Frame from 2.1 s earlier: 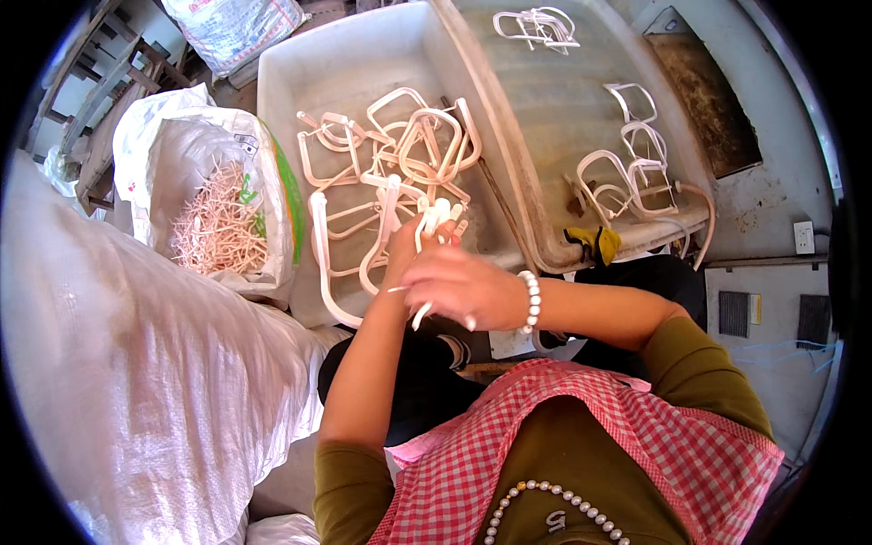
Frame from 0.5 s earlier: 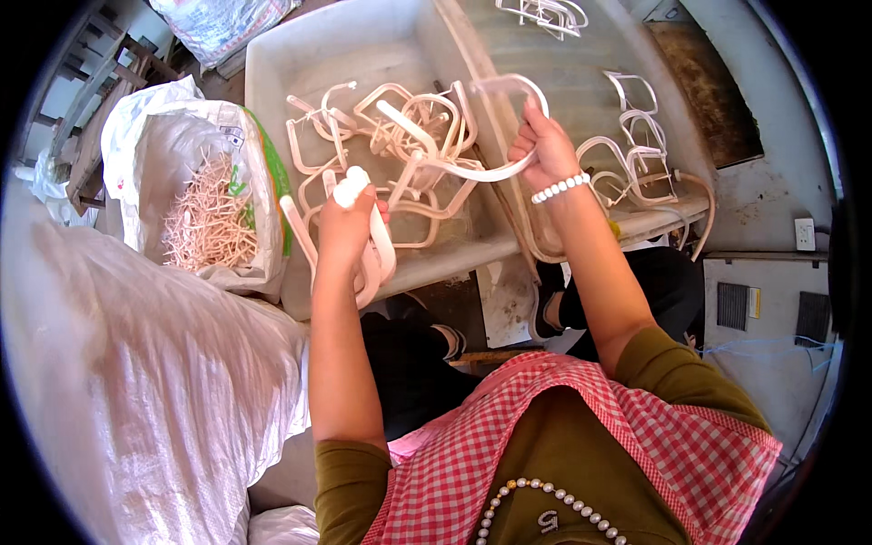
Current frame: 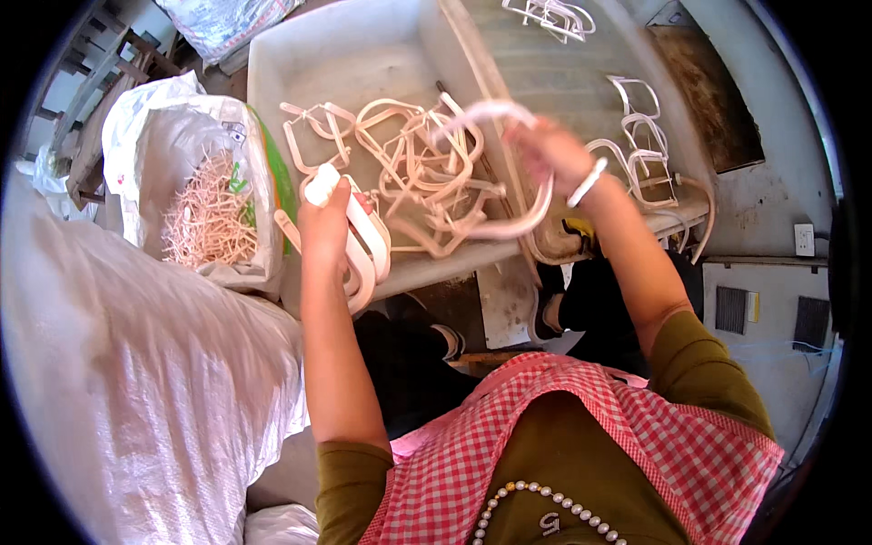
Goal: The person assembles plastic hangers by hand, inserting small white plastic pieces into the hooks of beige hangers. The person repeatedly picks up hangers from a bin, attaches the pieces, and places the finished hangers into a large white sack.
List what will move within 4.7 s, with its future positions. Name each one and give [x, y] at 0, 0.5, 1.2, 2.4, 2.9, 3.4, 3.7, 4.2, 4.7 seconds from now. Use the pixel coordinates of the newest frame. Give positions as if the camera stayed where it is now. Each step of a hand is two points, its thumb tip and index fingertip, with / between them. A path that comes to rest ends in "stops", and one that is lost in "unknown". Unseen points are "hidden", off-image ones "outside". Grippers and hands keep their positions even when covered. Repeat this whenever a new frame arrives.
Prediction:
bundle of beige plastic hangers: [347, 238] [403, 239] [397, 229] [356, 225] [376, 214] [367, 194] [390, 210] [351, 174] [361, 209]
beige plastic hanger: [515, 170] [457, 187] hidden hidden hidden hidden hidden hidden hidden
thin white plastic sprue: hidden hidden [379, 132] [387, 237] [453, 106] [506, 202] [462, 173] [487, 238] hidden
left hand: [346, 183]/[349, 185] [368, 174]/[380, 174] [361, 277]/[357, 240] [400, 219]/[401, 212] [409, 207]/[400, 200] [431, 215]/[415, 195] [417, 203]/[409, 198] [417, 196]/[400, 180] [340, 180]/[337, 177]
right hand: [514, 121]/[511, 135] [504, 176]/[499, 181] [479, 166]/[478, 183] [403, 233]/[398, 226] [439, 158]/[425, 135] [462, 178]/[470, 200] [472, 172]/[459, 155] [469, 238]/[475, 262] [323, 2]/[335, 8]

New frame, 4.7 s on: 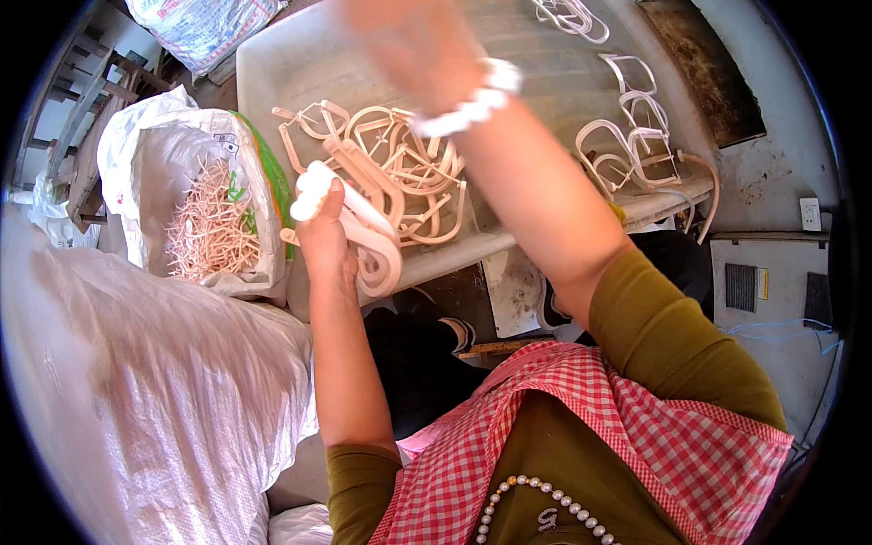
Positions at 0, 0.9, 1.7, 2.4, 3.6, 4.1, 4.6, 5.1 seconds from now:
bundle of beige plastic hangers: [352, 218] [315, 225] [324, 232] [363, 231] [322, 233] [351, 237] [388, 217] [422, 250]
beige plastic hanger: hidden [407, 221] [387, 37] [395, 222] hidden hidden hidden hidden
beige plastic hanger: hidden hidden hidden hidden [444, 152] [434, 114] [418, 199] hidden
thin white plastic sprue: hidden hidden hidden hidden hidden [344, 79] [318, 124] [439, 200]
left hand: [327, 192]/[324, 189] [294, 193]/[282, 192] [309, 188]/[298, 180] [336, 177]/[345, 172] [306, 185]/[297, 182] [338, 187]/[331, 178] [346, 187]/[351, 169] [429, 282]/[422, 245]
right hand: [275, 25]/[291, 27] [432, 245]/[433, 231] [444, 86]/[439, 105] [396, 232]/[364, 220] [426, 142]/[436, 153] [448, 156]/[454, 151] [421, 236]/[420, 212] [469, 107]/[442, 69]

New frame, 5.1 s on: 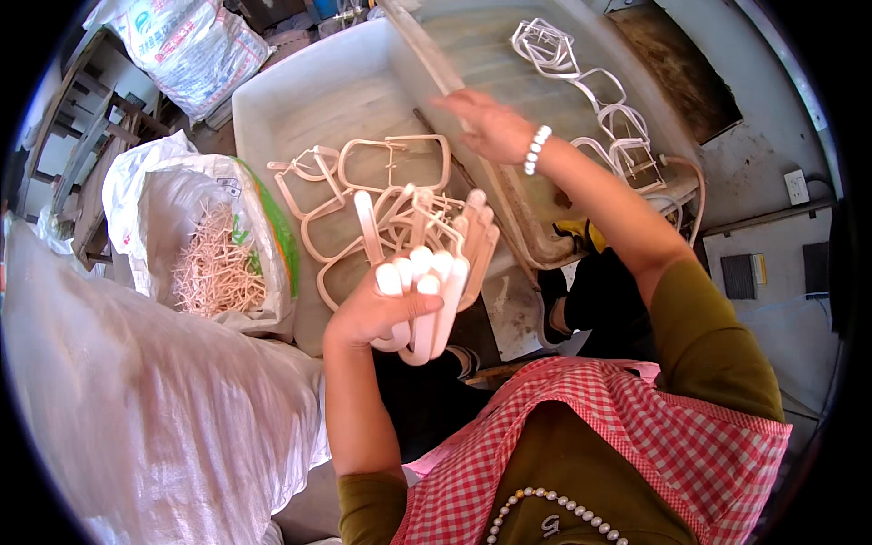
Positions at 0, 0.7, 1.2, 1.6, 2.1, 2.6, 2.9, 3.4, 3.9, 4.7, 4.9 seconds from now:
bundle of beige plastic hangers: [422, 272] [430, 297] [379, 273] [357, 255] [365, 253] [398, 243] [404, 239] [416, 257] [417, 258] [413, 270] [410, 269]
beige plastic hanger: hidden [419, 225] [532, 178] [495, 221] [492, 149] [433, 200] [448, 199] hidden hidden hidden hidden
thin white plastic sprue: [436, 225] [451, 246] [444, 171] [389, 198] [373, 165] [378, 167] [380, 168] [384, 171] [458, 147] [391, 132] [434, 152]
left hand: [431, 302]/[423, 268] [410, 347]/[397, 322] [381, 267]/[367, 239] [328, 220]/[319, 205] [337, 219]/[337, 205] [381, 216]/[376, 200] [385, 222]/[382, 201] [437, 249]/[427, 224] [424, 229]/[413, 210] [416, 223]/[406, 207] [429, 212]/[417, 196]
right hand: [460, 136]/[433, 101] [440, 235]/[400, 218] [497, 131]/[504, 120] [493, 234]/[494, 219] [488, 91]/[495, 105] [395, 197]/[384, 208] [402, 187]/[378, 199] [412, 130]/[392, 158] [466, 127]/[453, 136] [391, 172]/[379, 167] [388, 195]/[360, 166]

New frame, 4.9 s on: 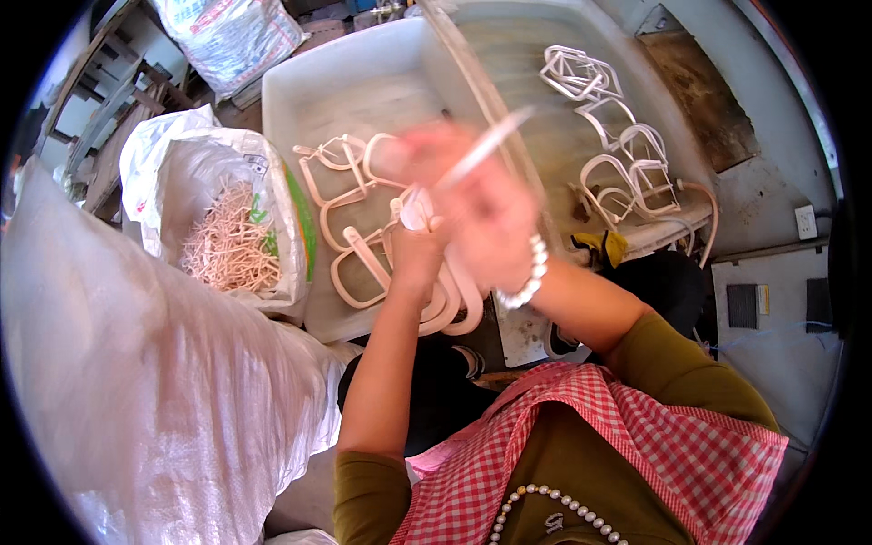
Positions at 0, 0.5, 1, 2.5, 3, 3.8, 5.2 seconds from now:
bundle of beige plastic hangers: [429, 266] [423, 251] [443, 260] [526, 329] [519, 346] [557, 380] hidden
large white woven sack: [163, 381] [163, 381] [163, 381] [163, 381] [163, 381] [163, 381] [180, 405]
left hand: [453, 211]/[442, 194] [414, 200]/[407, 192] [441, 213]/[440, 205] [515, 376]/[554, 286] [547, 388]/[567, 340] [578, 415]/[598, 369] unknown
right hand: [436, 184]/[410, 152] [396, 194]/[405, 145] [450, 254]/[443, 247] [509, 307]/[483, 301] [524, 341]/[501, 338] [589, 341]/[505, 302] [133, 463]/[48, 419]

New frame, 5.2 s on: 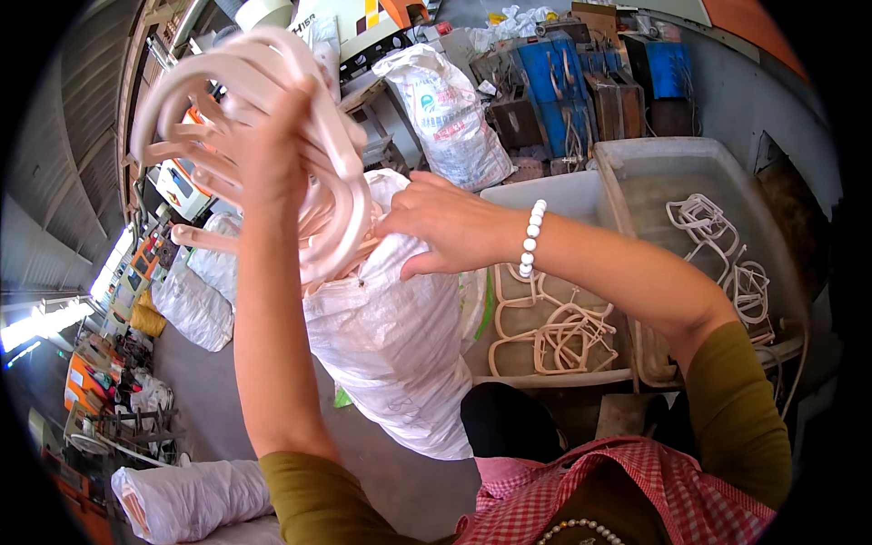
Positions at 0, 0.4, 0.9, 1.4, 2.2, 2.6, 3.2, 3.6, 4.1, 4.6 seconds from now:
bundle of beige plastic hangers: [266, 143] [320, 222] [343, 235] [360, 220] [350, 199] [374, 214] [361, 201] [329, 216] [377, 229] [361, 220]
left hand: [306, 84]/[303, 67] [387, 232]/[350, 180] [401, 286]/[410, 242] [400, 284]/[417, 255] [426, 255]/[444, 229] [426, 276]/[434, 249] [414, 248]/[414, 238] [422, 195]/[414, 159] [397, 182]/[393, 157] [322, 231]/[322, 224]
right hand: [413, 275]/[387, 238] [442, 276]/[424, 250] [434, 218]/[435, 212] [473, 204]/[463, 194] [401, 247]/[396, 246] [480, 274]/[458, 251] [461, 177]/[460, 168] [457, 180]/[459, 173] [465, 179]/[467, 169] [465, 181]/[463, 172]

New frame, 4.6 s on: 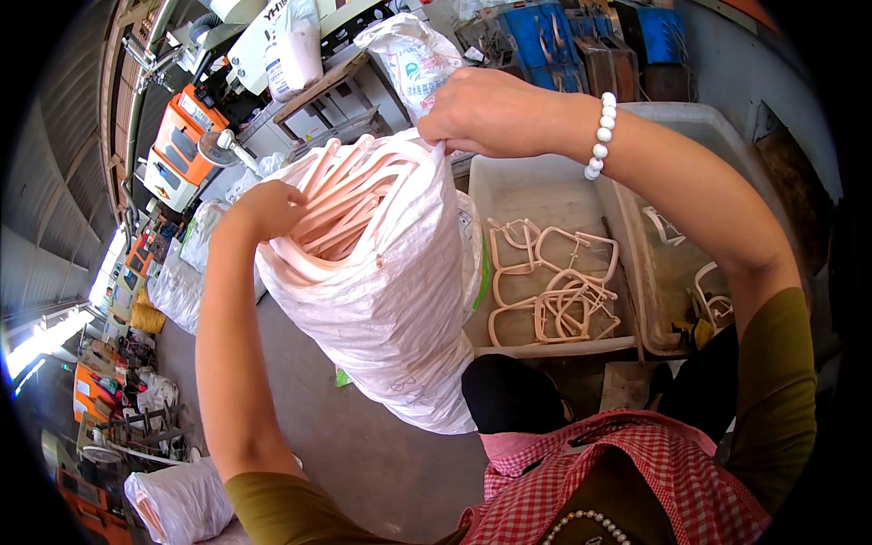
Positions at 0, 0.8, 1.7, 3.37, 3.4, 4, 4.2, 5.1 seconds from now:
beige plastic hanger: hidden hidden hidden [581, 320] [581, 316] [540, 274] [531, 270] [530, 267]
thin white plastic sprue: hidden hidden hidden [567, 281] [567, 276] [567, 255] [559, 252] hidden
left hand: [303, 210]/[303, 203] [294, 299]/[281, 281] [255, 246]/[243, 215] [565, 290]/[556, 289] [568, 292]/[560, 291] [546, 257]/[557, 259] [528, 249]/[542, 256] [538, 241]/[544, 248]
right hand: [452, 146]/[448, 136] [431, 231]/[424, 205] [415, 180]/[391, 145] [582, 272]/[580, 288] [582, 269]/[578, 284] [605, 283]/[602, 258] [591, 302]/[576, 282] [625, 244]/[628, 249]

